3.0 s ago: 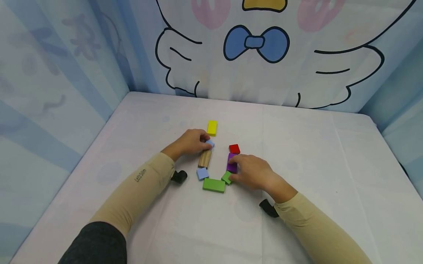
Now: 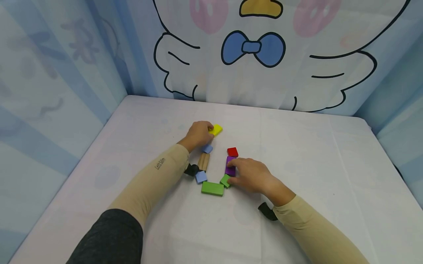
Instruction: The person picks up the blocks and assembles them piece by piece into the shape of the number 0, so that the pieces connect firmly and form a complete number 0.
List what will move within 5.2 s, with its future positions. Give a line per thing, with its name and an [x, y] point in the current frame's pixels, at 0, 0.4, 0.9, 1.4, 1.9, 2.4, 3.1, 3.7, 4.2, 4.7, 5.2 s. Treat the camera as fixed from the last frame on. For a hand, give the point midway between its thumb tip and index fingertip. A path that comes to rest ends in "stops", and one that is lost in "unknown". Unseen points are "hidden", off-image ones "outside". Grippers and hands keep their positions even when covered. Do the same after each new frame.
yellow rectangular block: [215, 131] [216, 132] [218, 134] [220, 136] [223, 140] [222, 143] stops
left hand: [214, 132] [214, 132] [214, 132] [217, 134] [219, 138] stops

